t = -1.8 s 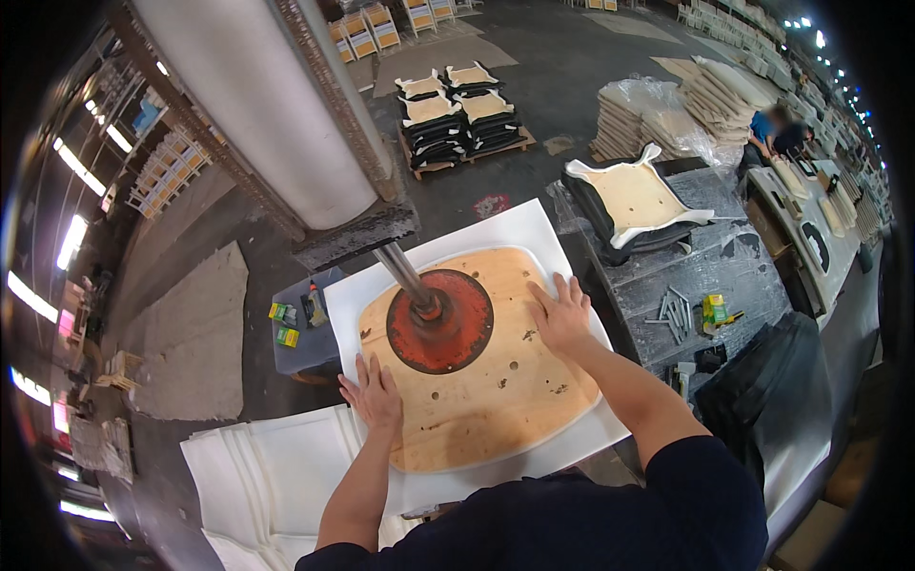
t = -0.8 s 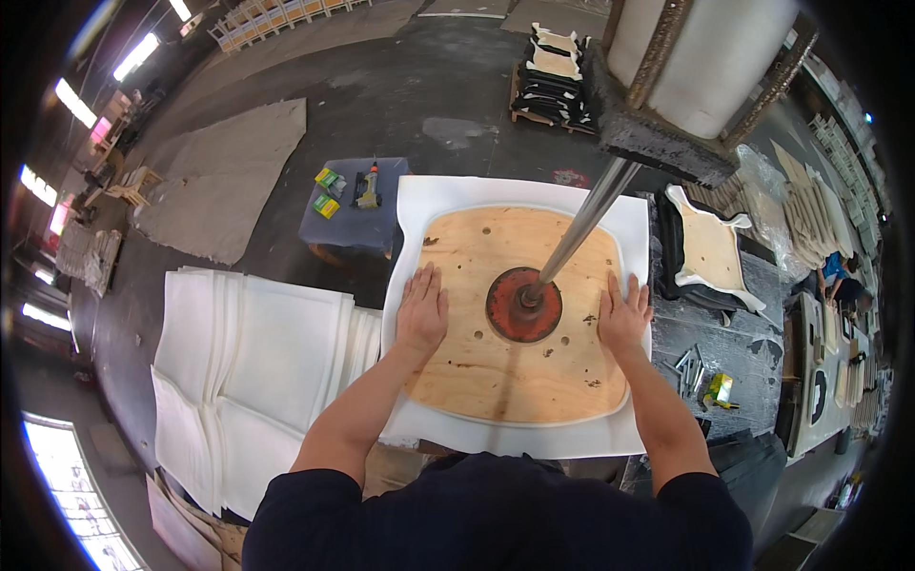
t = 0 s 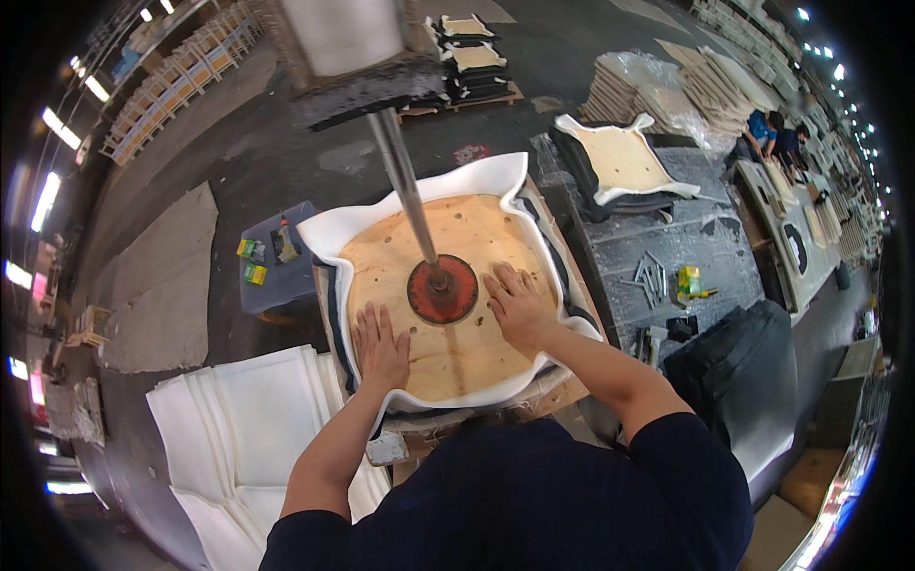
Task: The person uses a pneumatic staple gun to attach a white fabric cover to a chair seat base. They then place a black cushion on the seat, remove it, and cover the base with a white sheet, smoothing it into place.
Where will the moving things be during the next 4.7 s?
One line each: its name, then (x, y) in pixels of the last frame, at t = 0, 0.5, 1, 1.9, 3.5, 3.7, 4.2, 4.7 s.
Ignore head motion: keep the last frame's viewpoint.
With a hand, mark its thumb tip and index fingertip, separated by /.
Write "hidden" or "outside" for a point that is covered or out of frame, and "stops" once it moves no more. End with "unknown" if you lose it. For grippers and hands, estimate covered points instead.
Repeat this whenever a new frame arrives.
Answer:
white foam sheet: (465, 401) (463, 406) (463, 407) (467, 379) (473, 387) (474, 378) (467, 380) (461, 378)
black seat cover: (450, 414) (450, 414) (450, 414) (471, 394) (470, 407) (471, 400) (470, 402) (462, 402)
left hand: (401, 334)/(376, 304) (404, 339)/(378, 308) (404, 339)/(380, 309) (456, 397)/(451, 391) (453, 423)/(451, 408) (455, 409)/(451, 402) (450, 401)/(443, 399) (447, 400)/(437, 397)
right hand: (489, 301)/(486, 275) (490, 310)/(484, 282) (490, 315)/(486, 283) (500, 388)/(501, 381) (501, 393)/(506, 384) (501, 381)/(508, 374) stops

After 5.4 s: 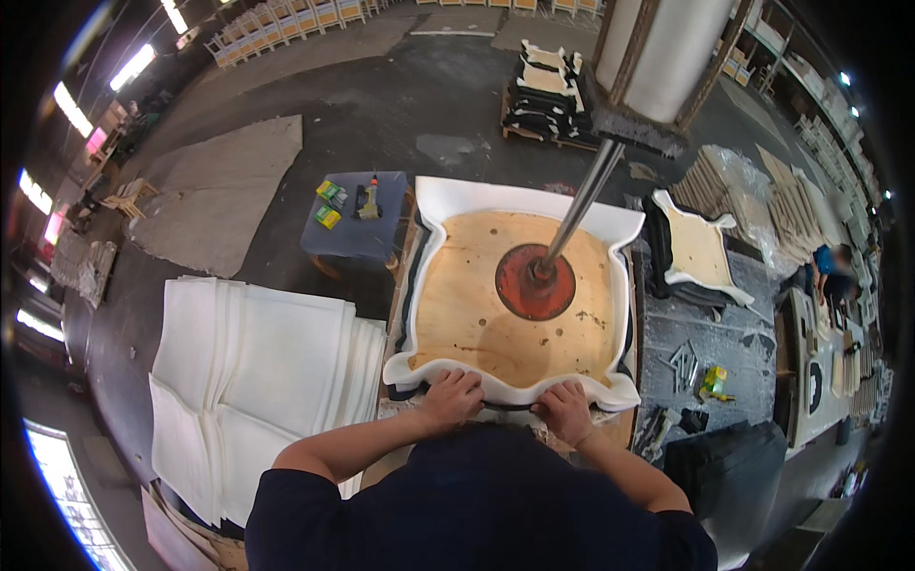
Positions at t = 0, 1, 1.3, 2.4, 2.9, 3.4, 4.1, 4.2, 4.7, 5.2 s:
plywood seat board: (518, 300) (518, 300) (518, 300) (511, 305) (518, 307) (514, 304) (502, 309) stops
white foam sheet: (508, 394) (510, 396) (512, 405) (461, 400) (462, 406) (468, 409) (466, 408) (465, 412) (472, 409) (482, 415)
black seat cover: (506, 407) (512, 410) (412, 414) (440, 414) (467, 417) (510, 415) (485, 416) (487, 419) (494, 416) (513, 416)
left hand: (479, 408)/(478, 400) (475, 414)/(482, 407) (485, 425)/(492, 414) (500, 425)/(502, 420) (505, 443)/(508, 437) (504, 411)/(512, 416) (511, 409)/(522, 421) (513, 404)/(523, 416) (526, 413)/(534, 433) (547, 404)/(561, 415)
right hand: (533, 409)/(540, 403) (540, 409)/(545, 404) (540, 412)/(546, 407) (517, 389)/(491, 365) (519, 391)/(493, 365) (513, 410)/(487, 381) (523, 398)/(490, 378) (526, 400)/(491, 381) (536, 394)/(497, 377) (542, 396)/(502, 387)

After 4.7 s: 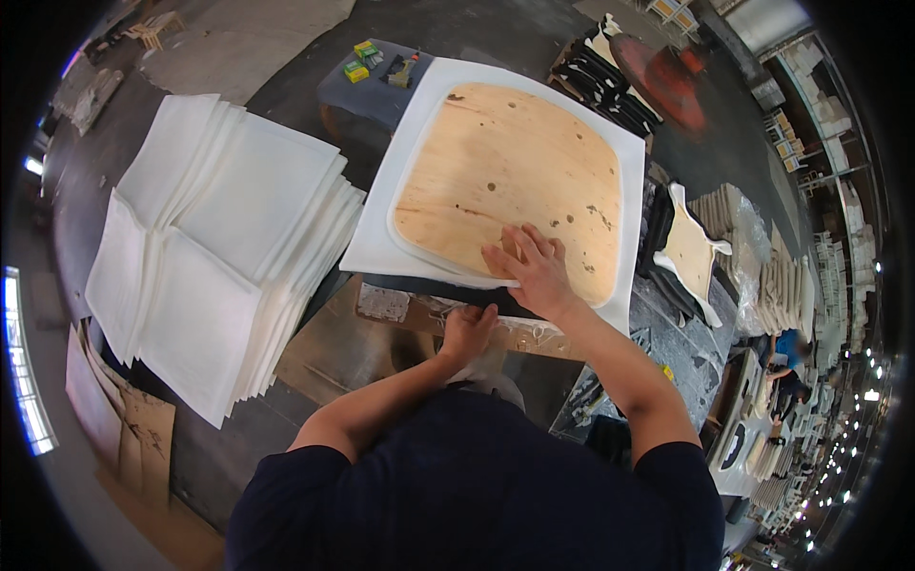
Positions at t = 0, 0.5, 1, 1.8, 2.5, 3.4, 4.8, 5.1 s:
plywood seat board: (510, 188) (507, 190) (513, 191) (521, 193) (524, 192) (525, 202) (511, 205) (530, 201)
white foam sheet: (443, 274) (451, 284) (471, 296) (469, 293) (474, 288) (476, 298) (483, 320) (509, 320)
black seat cover: (460, 293) (478, 303) (497, 305) (527, 310) (513, 311) (490, 315) (549, 350) (539, 344)
left hand: (496, 302)/(494, 328) (518, 302)/(527, 321) (524, 298)/(529, 307) (520, 315)/(509, 333) (515, 320)/(499, 336) (387, 282)/(401, 281) (436, 195)/(412, 151) (509, 306)/(538, 267)
right hand: (512, 286)/(485, 245) (517, 290)/(485, 258) (531, 326)/(527, 269) (540, 290)/(516, 255) (544, 281)/(519, 248) (542, 311)/(536, 265) (577, 324)/(567, 318) (559, 324)/(554, 313)

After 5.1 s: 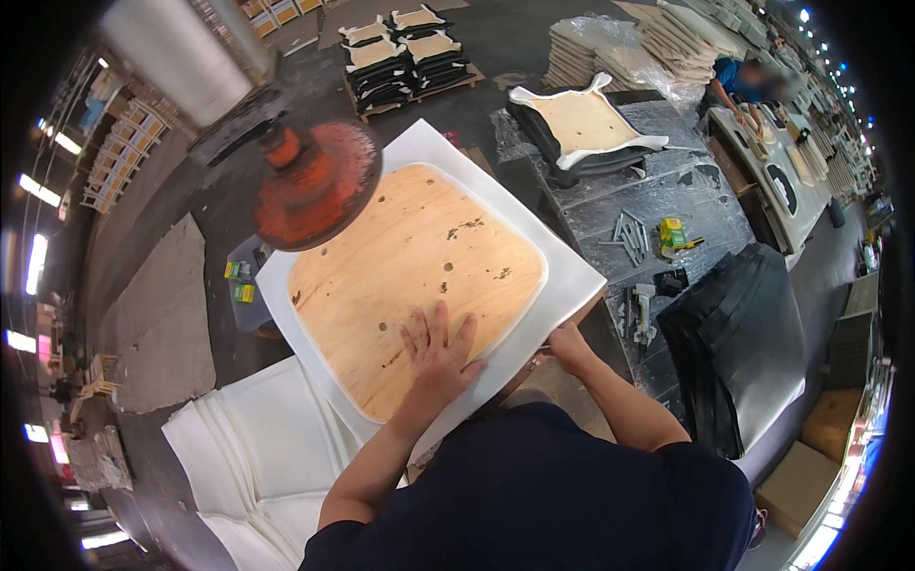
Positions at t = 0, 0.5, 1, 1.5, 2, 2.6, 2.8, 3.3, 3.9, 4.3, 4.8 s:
white foam sheet: (493, 377) (497, 371) (487, 376) (483, 373) (478, 379) (479, 377) (476, 382) (471, 383) (462, 394) (456, 384) (459, 381)
black seat cover: (540, 354) (540, 356) (541, 357) hidden hidden (523, 373) (523, 381) (494, 389) (459, 397) (436, 402) (436, 402)
left hand: (484, 366)/(472, 320) (481, 360)/(474, 320) (480, 359)/(472, 318) (472, 364)/(466, 321) (467, 369)/(464, 327) (442, 385)/(420, 345) (399, 369)/(374, 344) (323, 289)/(303, 282) (331, 301)/(311, 294) (348, 298)/(335, 284) (390, 327)/(363, 302)
right hand: (539, 324)/(528, 319) (540, 320)/(531, 310) (537, 328)/(528, 321) (518, 343)/(511, 334) (515, 352)/(507, 350) (519, 355)/(515, 353) (532, 379)/(528, 379) (474, 219)/(478, 190) (478, 226)/(481, 205) (478, 230)/(479, 212) (464, 268)/(455, 240)

